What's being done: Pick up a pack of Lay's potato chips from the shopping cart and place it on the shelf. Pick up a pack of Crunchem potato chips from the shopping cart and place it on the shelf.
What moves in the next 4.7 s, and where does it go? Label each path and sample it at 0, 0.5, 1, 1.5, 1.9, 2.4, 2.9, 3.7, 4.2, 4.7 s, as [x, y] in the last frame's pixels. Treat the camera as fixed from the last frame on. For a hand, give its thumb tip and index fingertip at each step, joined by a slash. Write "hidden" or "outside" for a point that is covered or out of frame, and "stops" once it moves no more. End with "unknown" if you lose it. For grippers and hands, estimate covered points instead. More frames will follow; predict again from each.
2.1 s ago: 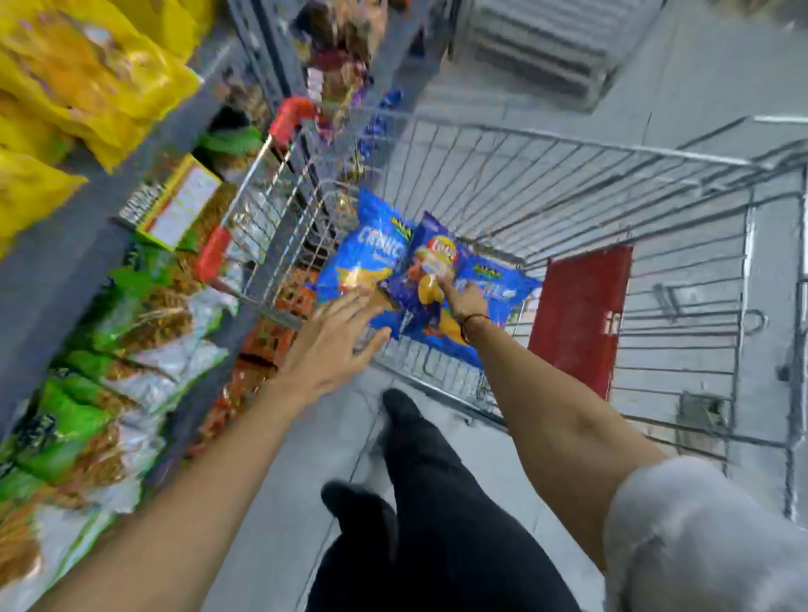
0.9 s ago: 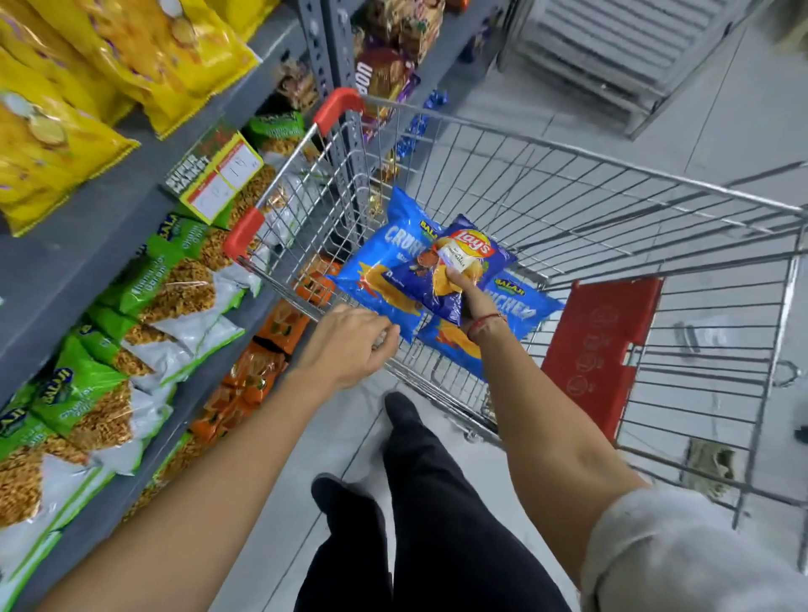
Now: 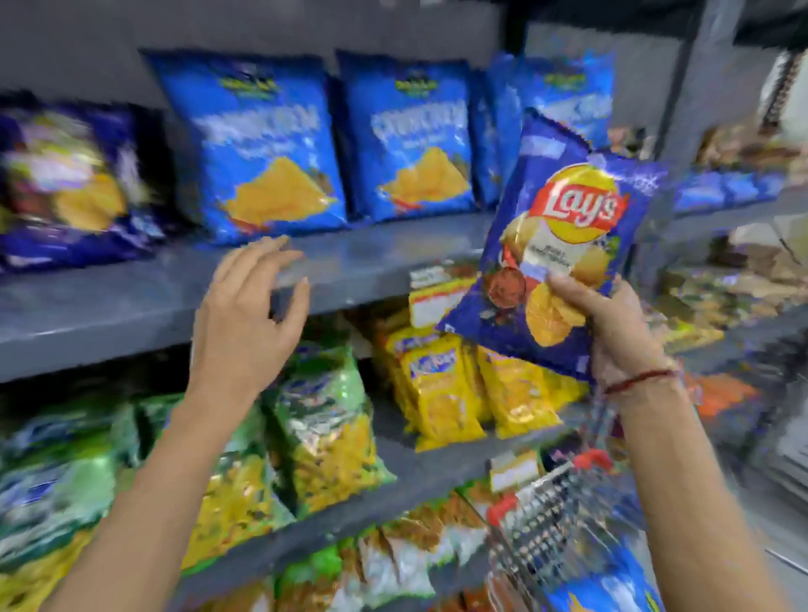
dark blue Lay's chip pack: [555, 250] [248, 149] [129, 225] [103, 213] stops
blue Crunchem chip pack: [606, 591] [606, 591] [606, 591] [606, 591] [606, 591] [606, 591] outside [665, 542] [726, 301] [519, 111]
left hand: [301, 280]/[296, 258] [38, 311]/[24, 318] [39, 317]/[30, 324] [188, 290]/[188, 281] [534, 430]/[531, 423] [612, 600]/[594, 558] outside/[593, 590] [661, 564]/[629, 538] [686, 345]/[652, 316] [499, 149]/[471, 138]
right hand: [551, 280]/[554, 278] [185, 149]/[181, 135] [60, 218]/[74, 213] [232, 202]/[260, 182] [612, 417]/[623, 411] outside outside [683, 579]/[677, 603] [757, 328]/[737, 349] [558, 113]/[587, 134]

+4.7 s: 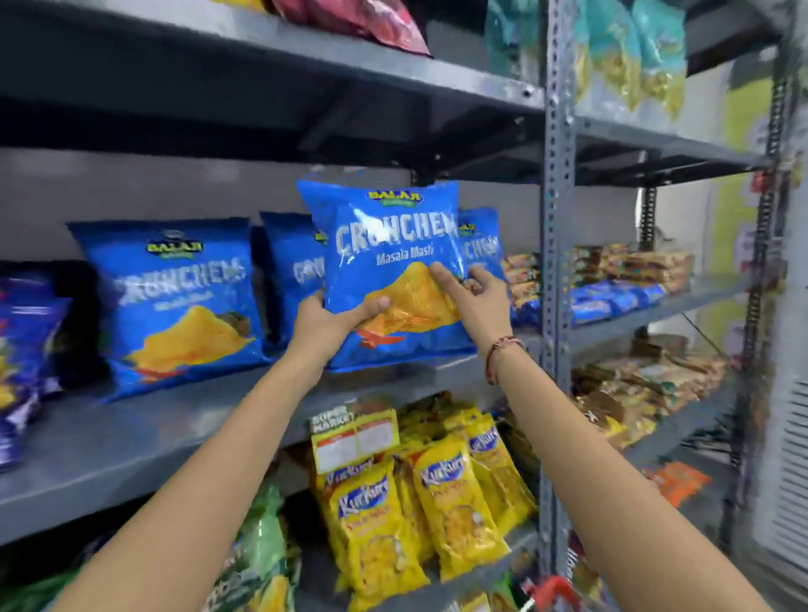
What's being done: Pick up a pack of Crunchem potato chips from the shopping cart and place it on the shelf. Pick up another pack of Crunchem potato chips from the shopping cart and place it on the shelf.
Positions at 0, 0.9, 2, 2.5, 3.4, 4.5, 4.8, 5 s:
blue Crunchem chip pack: [393, 273] [355, 301] stops
blue Crunchem chip pack: hidden hidden outside outside [621, 560] [205, 311] [193, 324] [187, 328]
left hand: [384, 300]/[363, 290] [377, 350]/[345, 321] outside outside outside/[555, 570] [179, 372]/[147, 356] [172, 372]/[148, 369] [159, 368]/[105, 348]
right hand: [433, 268]/[459, 284] [481, 336]/[485, 334] outside outside outside/[646, 586] [221, 317]/[284, 290] [201, 322]/[266, 293] [207, 323]/[272, 275]

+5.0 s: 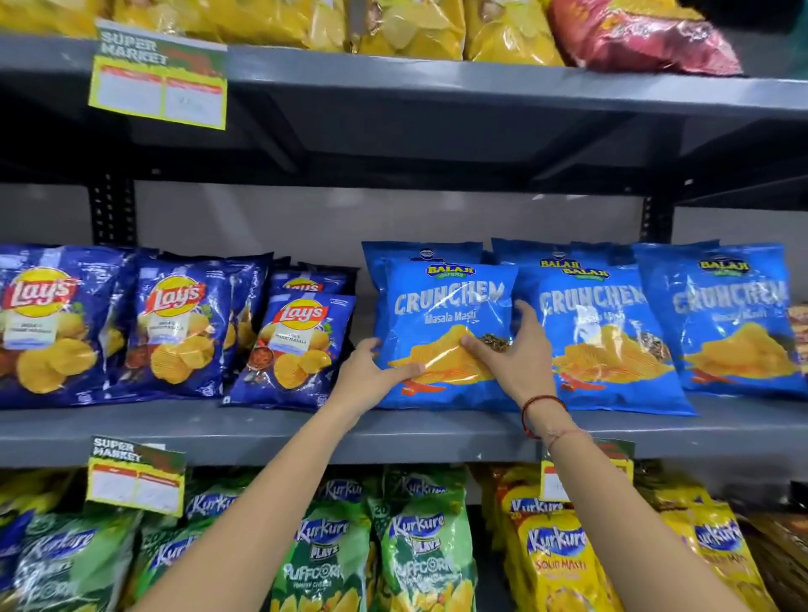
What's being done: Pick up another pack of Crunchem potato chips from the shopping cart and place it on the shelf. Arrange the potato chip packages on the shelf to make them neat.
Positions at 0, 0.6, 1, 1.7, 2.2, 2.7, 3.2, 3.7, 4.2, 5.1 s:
dark blue Lay's chip pack: [294, 350] [293, 348] [291, 337] [285, 328] [278, 329] stops
blue Crunchem chip pack: [598, 337] [598, 337] [598, 337] [598, 337] [598, 337] [598, 337] [598, 337] [598, 337] [589, 342] [580, 323]
blue Crunchem chip pack: [444, 334] [452, 335] [452, 335] [452, 335] [438, 335] [441, 329] [430, 317] [434, 324] stops
left hand: [427, 364]/[384, 339] [258, 376]/[243, 343] [245, 393]/[239, 359] [249, 356]/[236, 324] [421, 320]/[384, 325] [434, 338]/[417, 339] [416, 338]/[402, 320] [409, 304]/[368, 284] [588, 344]/[528, 306] [588, 354]/[552, 336]
right hand: [463, 334]/[515, 298] [284, 389]/[325, 364] [297, 389]/[323, 353] [304, 363]/[326, 326] [465, 325]/[495, 293] [468, 314]/[485, 327] [457, 301]/[471, 310] [471, 305]/[517, 289] [636, 323]/[680, 320] [626, 357]/[646, 336]

